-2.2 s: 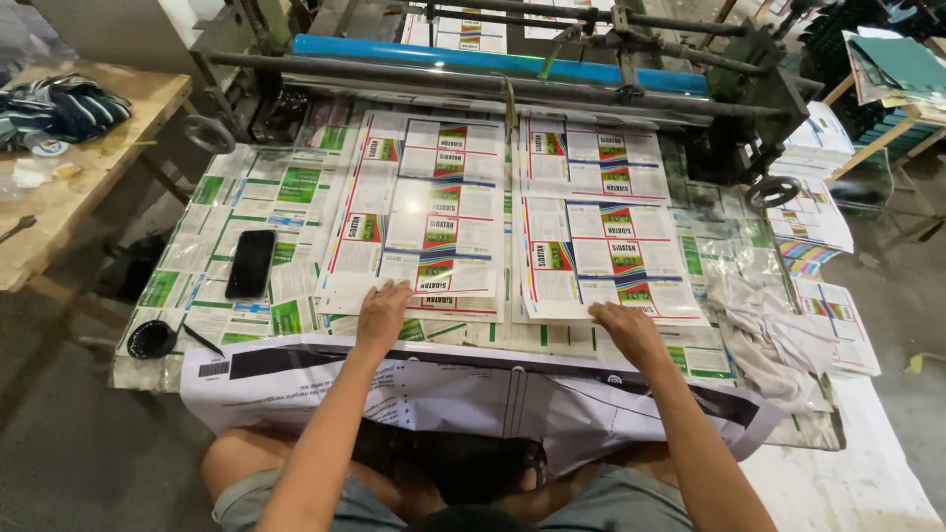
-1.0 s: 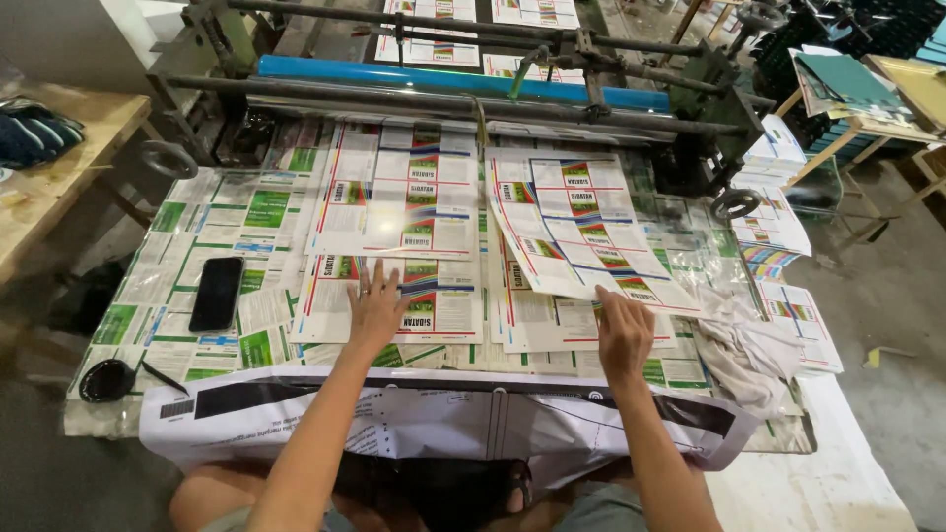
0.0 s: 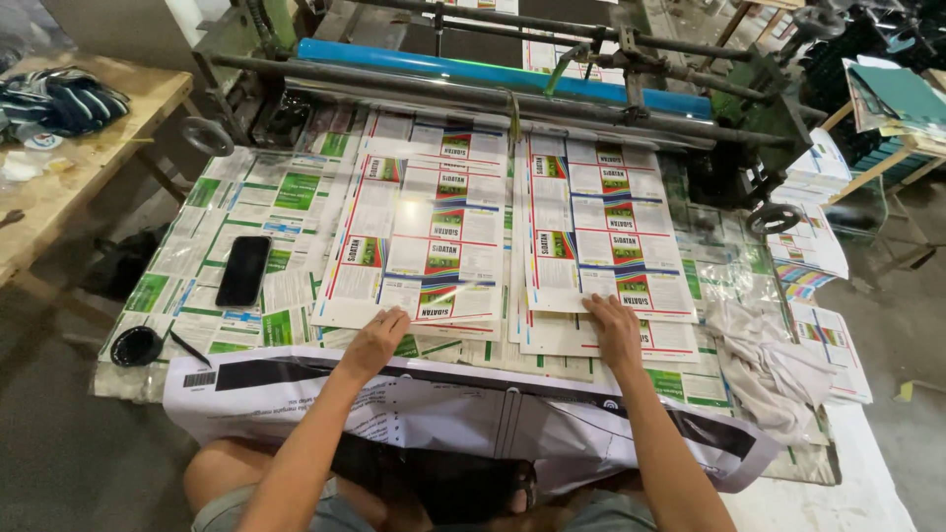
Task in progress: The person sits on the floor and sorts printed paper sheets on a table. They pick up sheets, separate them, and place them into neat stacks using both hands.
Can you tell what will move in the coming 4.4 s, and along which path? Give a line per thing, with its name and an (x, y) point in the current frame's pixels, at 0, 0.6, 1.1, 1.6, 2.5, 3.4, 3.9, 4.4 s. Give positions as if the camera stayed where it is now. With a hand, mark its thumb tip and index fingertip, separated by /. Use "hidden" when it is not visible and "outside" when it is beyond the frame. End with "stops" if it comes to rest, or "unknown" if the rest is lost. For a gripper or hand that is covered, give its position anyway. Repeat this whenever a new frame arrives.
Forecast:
printed paper sheet: (420, 236) (421, 216) (425, 208) (435, 214) (441, 146) (441, 146) hidden hidden
printed paper sheet: hidden hidden hidden hidden (409, 282) (416, 238) (418, 222) (428, 217)
printed paper sheet: (600, 222) (615, 170) (615, 170) (615, 170) hidden hidden hidden hidden
printed paper sheet: hidden (607, 308) (612, 280) (609, 262) (620, 259) (591, 244) (592, 214) (596, 189)
left hand: (396, 332)/(406, 317) (396, 307)/(402, 287) (399, 311)/(404, 302) (404, 314)/(409, 304) (425, 287)/(418, 261) (397, 331)/(406, 317) (395, 330)/(400, 313) (393, 295)/(392, 295)
right hand: (589, 315)/(586, 300) (578, 321)/(579, 284) (594, 347)/(590, 330) (598, 354)/(595, 346) (614, 329)/(610, 311) (586, 350)/(572, 331) (586, 302)/(574, 284) (579, 378)/(575, 328)

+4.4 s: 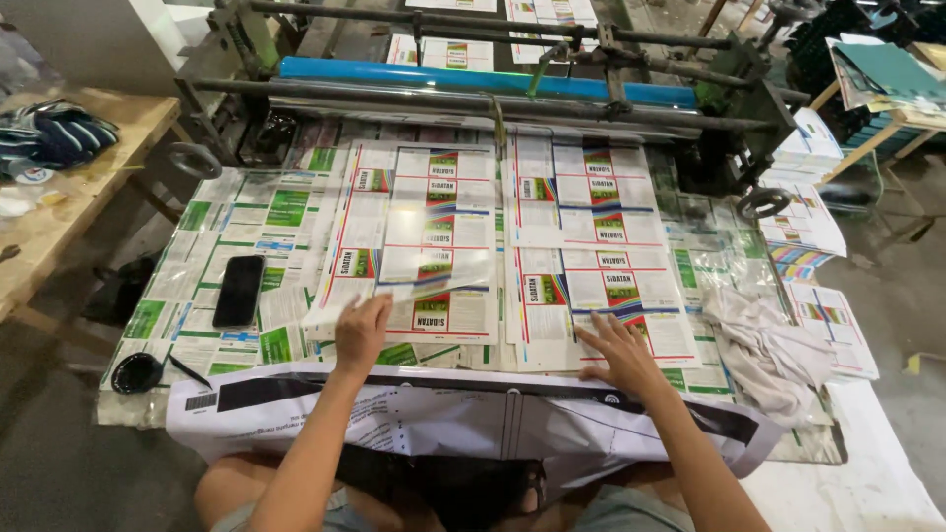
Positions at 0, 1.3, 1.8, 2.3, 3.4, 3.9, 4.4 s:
printed paper sheet: (414, 225) (427, 197) (424, 165) (424, 165) hidden hidden hidden
printed paper sheet: hidden (407, 300) (407, 300) (410, 267) (415, 233) (411, 238) (409, 208)
printed paper sheet: (602, 301) (608, 242) (596, 250) (591, 250) (586, 175) stops
printed paper sheet: hidden hidden hidden hidden (596, 296) (594, 272) (580, 249)
left hand: (388, 305)/(387, 305) (406, 282)/(407, 277) (422, 337)/(412, 309) (410, 348)/(406, 328) (390, 297)/(384, 293) (404, 334)/(405, 319) (404, 301)/(408, 290)
right hand: (581, 375)/(573, 324) (603, 354)/(600, 338) (615, 331)/(610, 313) (594, 342)/(586, 327) (580, 352)/(577, 311) (602, 342)/(597, 332) (593, 347)/(591, 333)

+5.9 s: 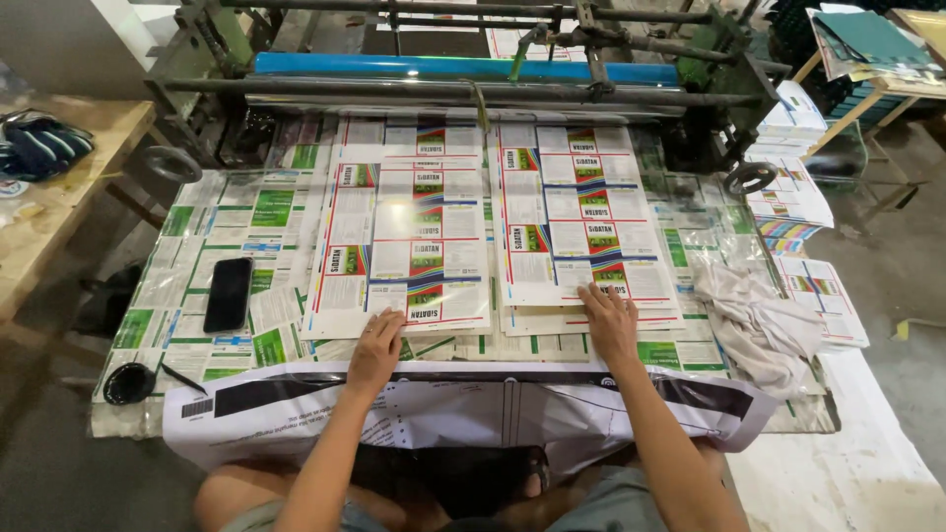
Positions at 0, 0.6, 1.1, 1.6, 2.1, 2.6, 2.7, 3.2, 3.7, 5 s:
printed paper sheet: (402, 236) (392, 223) (401, 225) (397, 204) (405, 183) (399, 142) (399, 142) (399, 142) hidden hidden
printed paper sheet: hidden hidden hidden hidden (398, 296) (397, 269) (395, 264) (395, 242) (393, 224) (399, 217)
printed paper sheet: (575, 210) (561, 159) (561, 159) (561, 159) hidden hidden hidden hidden hidden hidden
printed paper sheet: hidden (592, 294) (586, 263) (584, 242) (582, 227) (575, 218) (573, 220) (574, 211) (568, 188) (570, 137)
printed paper sheet: hidden hidden hidden hidden hidden hidden hidden hidden (588, 300) (587, 242)
left hand: (397, 333)/(403, 318) (387, 308)/(392, 290) (397, 325)/(405, 307) (391, 301)/(402, 284) (400, 278)/(406, 248) (415, 339)/(409, 309) (412, 337)/(407, 310) (399, 338)/(403, 324) (402, 331)/(400, 318) (401, 313)/(400, 301)
right hand: (585, 308)/(580, 288) (570, 316)/(573, 278) (580, 325)/(577, 307) (588, 327)/(585, 318) (587, 325)/(585, 321) (588, 327)/(573, 305) (587, 331)/(569, 308) (577, 309)/(569, 288) (573, 274)/(562, 255) (589, 332)/(588, 326)

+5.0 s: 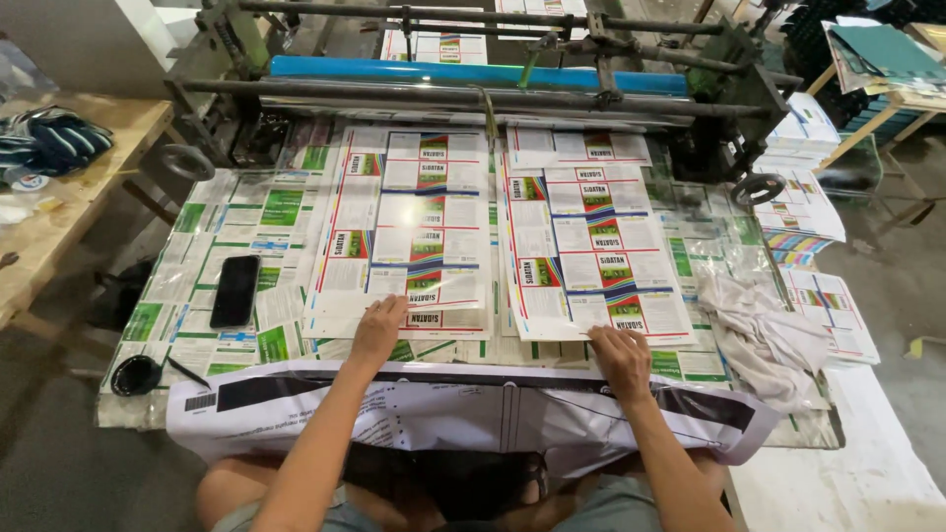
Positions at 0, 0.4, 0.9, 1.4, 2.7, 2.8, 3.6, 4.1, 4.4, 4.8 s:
printed paper sheet: (406, 217) (413, 195) (410, 162) (410, 162) hidden hidden hidden hidden hidden hidden
printed paper sheet: hidden (401, 293) (401, 293) (398, 269) (384, 233) (387, 234) (408, 222) (411, 203) (409, 185) (401, 153)
printed paper sheet: hidden hidden hidden hidden hidden hidden hidden (399, 303) (399, 303) (398, 279)
printed paper sheet: (593, 248) (587, 235) (583, 229) (584, 228) (564, 175) (564, 175) (564, 175) hidden hidden hidden
printed paper sheet: hidden hidden hidden hidden (597, 292) (597, 292) (599, 252) (596, 239) (587, 233) (581, 230)
left hand: (406, 313)/(405, 301) (408, 284)/(409, 277) (427, 303)/(421, 284) (431, 338)/(420, 311) (408, 328)/(409, 314) (407, 325)/(410, 310) (406, 313)/(414, 295) (405, 290)/(416, 270) (408, 294)/(415, 261) (412, 345)/(410, 313)
right hand: (593, 339)/(593, 333) (592, 338)/(593, 330) (589, 331)/(593, 331) (611, 309)/(607, 290) (564, 336)/(569, 286) (571, 357)/(571, 300) (596, 339)/(591, 317) (600, 339)/(594, 318) (601, 330)/(588, 310) (582, 336)/(574, 313)

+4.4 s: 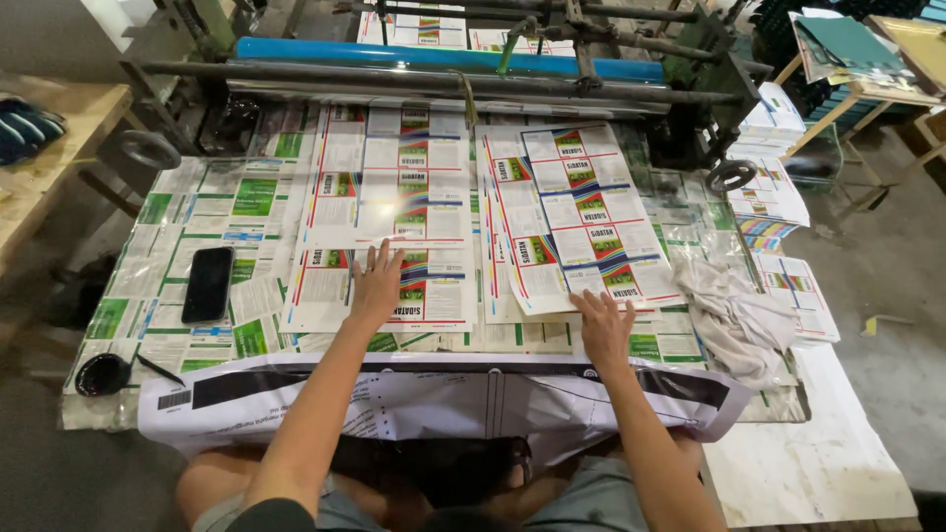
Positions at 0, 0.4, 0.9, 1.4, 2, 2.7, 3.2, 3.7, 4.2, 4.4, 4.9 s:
printed paper sheet: (392, 170) (384, 136) (384, 136) hidden hidden hidden hidden hidden hidden hidden hidden
printed paper sheet: (383, 284) (382, 268) (387, 237) (381, 228) (379, 219) (389, 185) (390, 147) (390, 147) hidden hidden hidden
printed paper sheet: hidden hidden hidden hidden hidden (382, 284) (382, 284) (378, 262) (375, 237) (376, 226) (383, 220)
printed paper sheet: (572, 217) (566, 215) (566, 203) (562, 186) (558, 137) (558, 137) hidden hidden hidden hidden hidden
printed paper sheet: hidden hidden hidden (572, 291) (569, 255) (565, 221) (565, 210) (552, 220) (546, 196) (549, 189) (545, 145)
left hand: (392, 284)/(398, 250) (398, 335)/(394, 303) (385, 330)/(390, 311) (385, 326)/(385, 314) (386, 319)/(384, 302) (388, 278)/(388, 268) (401, 285)/(398, 259) (390, 332)/(398, 313) (398, 335)/(396, 313) (389, 330)/(394, 314) (390, 336)/(403, 316)
right hand: (586, 314)/(573, 295) (567, 320)/(560, 297) (566, 297)/(560, 277) (554, 280)/(555, 253) (581, 308)/(576, 300) (583, 314)/(579, 294) (588, 307)/(578, 292) (576, 318)/(571, 298) (579, 290)/(571, 270) (578, 277)/(570, 258) (546, 320)/(554, 279)

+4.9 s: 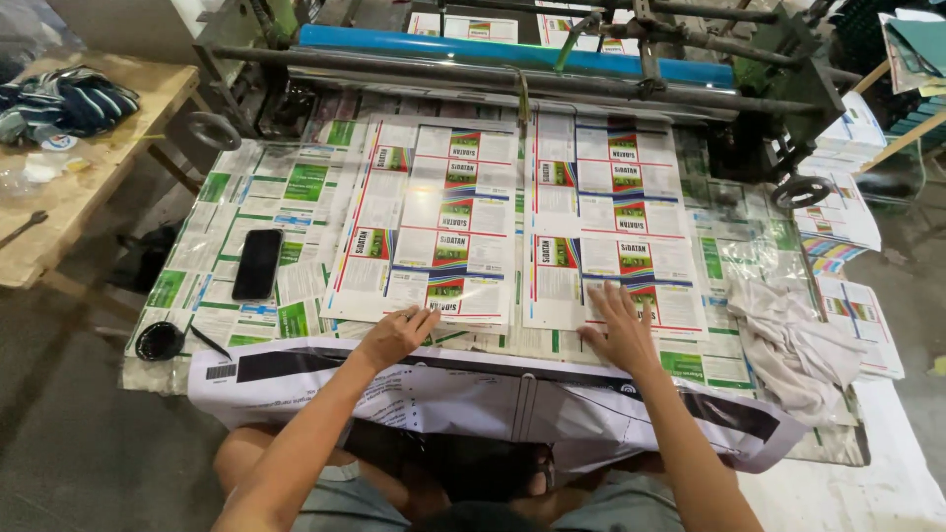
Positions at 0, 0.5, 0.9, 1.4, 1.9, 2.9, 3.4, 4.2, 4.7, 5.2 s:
printed paper sheet: (429, 219) (431, 219) (429, 215) (441, 212) (441, 195) (437, 140) (437, 140) hidden hidden hidden
printed paper sheet: hidden hidden hidden hidden hidden (418, 268) (429, 236) (429, 213) (431, 217) (433, 187)
printed paper sheet: (613, 281) (611, 255) (625, 230) (621, 221) (622, 213) (609, 225) (610, 220) (603, 177) (615, 145) (615, 145)
printed paper sheet: hidden hidden hidden hidden hidden hidden hidden (613, 279) (613, 279) (618, 242)
left hand: (420, 329)/(435, 310) (418, 295)/(424, 288) (422, 266)/(414, 267) (419, 299)/(425, 284) (427, 287)/(430, 281) (446, 342)/(443, 306) (442, 324)/(443, 312) (435, 311)/(440, 295) (431, 317)/(436, 298) (436, 288)/(441, 271)
right hand: (580, 328)/(593, 286) (601, 320)/(594, 307) (625, 284)/(625, 278) (605, 324)/(601, 305) (603, 323)/(599, 303) (629, 310)/(622, 288) (608, 320)/(602, 298) (595, 281)/(603, 248) (601, 332)/(603, 297) (613, 322)/(614, 317)

